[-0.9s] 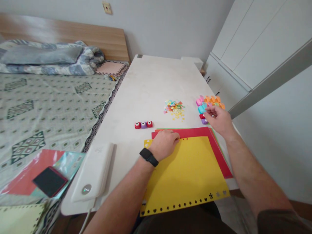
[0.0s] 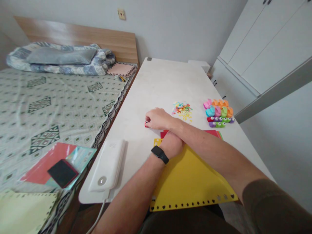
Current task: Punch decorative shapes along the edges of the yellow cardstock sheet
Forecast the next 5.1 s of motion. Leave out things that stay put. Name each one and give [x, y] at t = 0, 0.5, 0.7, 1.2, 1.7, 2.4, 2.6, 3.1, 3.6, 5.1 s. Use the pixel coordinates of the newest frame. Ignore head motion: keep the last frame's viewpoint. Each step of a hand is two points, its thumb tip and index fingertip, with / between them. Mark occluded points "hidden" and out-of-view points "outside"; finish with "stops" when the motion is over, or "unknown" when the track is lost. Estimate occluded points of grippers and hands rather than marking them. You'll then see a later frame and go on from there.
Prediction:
small red craft punch: [147, 124] [183, 115] [199, 123] [201, 132] [200, 133] [199, 136] stops
right hand: [146, 123]/[148, 122] [186, 115]/[187, 114] [202, 124]/[203, 122] [202, 136]/[200, 130] [202, 136]/[201, 131] [201, 139]/[196, 130] [201, 139]/[195, 133] [200, 140]/[195, 133] [199, 140]/[194, 133] [198, 140]/[195, 135]

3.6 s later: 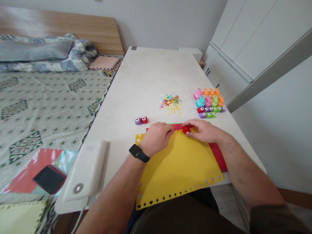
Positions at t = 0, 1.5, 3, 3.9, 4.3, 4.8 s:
small red craft punch: [186, 129] [186, 129] [186, 130] [187, 128] [186, 126] [189, 115]
left hand: [172, 132]/[173, 134] [172, 132]/[173, 134] [191, 138]/[184, 130] [184, 135]/[180, 127] [174, 131]/[174, 132] [173, 131]/[173, 132]
right hand: [187, 134]/[182, 127] [186, 134]/[183, 129] [187, 135]/[185, 133] [186, 133]/[183, 128] [186, 130]/[182, 124] [191, 114]/[187, 114]

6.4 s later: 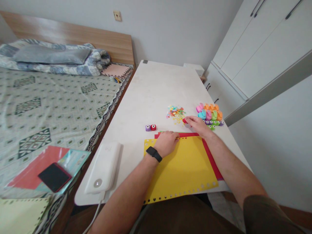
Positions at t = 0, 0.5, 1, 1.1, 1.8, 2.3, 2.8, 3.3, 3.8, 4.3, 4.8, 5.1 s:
small red craft punch: [185, 121] [191, 118] [215, 121] [217, 122] [219, 128] stops
small purple craft punch: [148, 128] [148, 128] [148, 128] [148, 128] [148, 128] [148, 128] [148, 128] [148, 128] [148, 128] [147, 126] [181, 122] [193, 131]
left hand: [178, 139]/[178, 140] [178, 139]/[178, 140] [178, 139]/[178, 140] [178, 139]/[178, 140] [178, 139]/[179, 140] [178, 139]/[178, 140] [178, 139]/[178, 140] [178, 140]/[178, 140] [177, 138]/[180, 132] [174, 139]/[178, 134] [178, 139]/[178, 140] [178, 138]/[178, 140]
right hand: [185, 118]/[183, 119] [191, 117]/[190, 116] [214, 123]/[213, 118] [217, 124]/[216, 119] [218, 129]/[219, 126] [216, 130]/[217, 126] [220, 131]/[220, 126] [202, 120]/[201, 115] [154, 128]/[152, 123] [147, 127]/[148, 126] [182, 125]/[183, 121] [195, 135]/[191, 128]

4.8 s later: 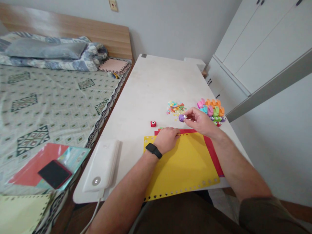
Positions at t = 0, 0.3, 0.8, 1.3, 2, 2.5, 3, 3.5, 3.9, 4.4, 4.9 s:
small purple craft punch: [182, 118] [194, 127] [192, 133] [192, 134] [193, 133] [193, 134] [193, 134] [193, 134] [192, 133] [198, 122] [189, 118]
right hand: [183, 121]/[184, 117] [196, 131]/[193, 124] [193, 136]/[188, 130] [193, 138]/[188, 131] [193, 138]/[189, 131] [193, 138]/[189, 132] [192, 138]/[189, 133] [192, 137]/[190, 133] [192, 137]/[189, 132] [199, 123]/[195, 121] [187, 117]/[185, 118]

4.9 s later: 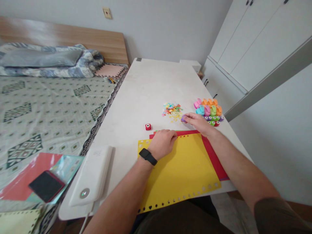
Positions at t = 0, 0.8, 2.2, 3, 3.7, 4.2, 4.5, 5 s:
small purple craft punch: [184, 119] [211, 113] [222, 123] stops
small red craft punch: [148, 127] [148, 127] [148, 127] [148, 127] [172, 120] [192, 129] stops
right hand: [183, 118]/[182, 119] [211, 114]/[212, 111] [222, 123]/[223, 120] [153, 128]/[151, 122] [172, 120]/[173, 118] [194, 133]/[189, 127] stops

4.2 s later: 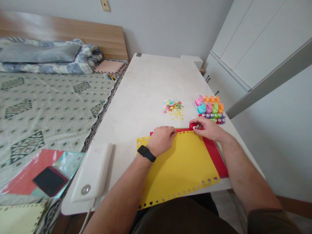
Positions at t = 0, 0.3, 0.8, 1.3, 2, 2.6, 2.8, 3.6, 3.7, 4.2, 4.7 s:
right hand: [195, 131]/[190, 124] [196, 131]/[191, 125] [196, 131]/[192, 125] [195, 132]/[192, 125] [195, 133]/[191, 126] [193, 136]/[188, 129] [193, 136]/[188, 128] [193, 136]/[189, 129] [193, 136]/[189, 129] [193, 136]/[189, 130] [192, 136]/[190, 132]

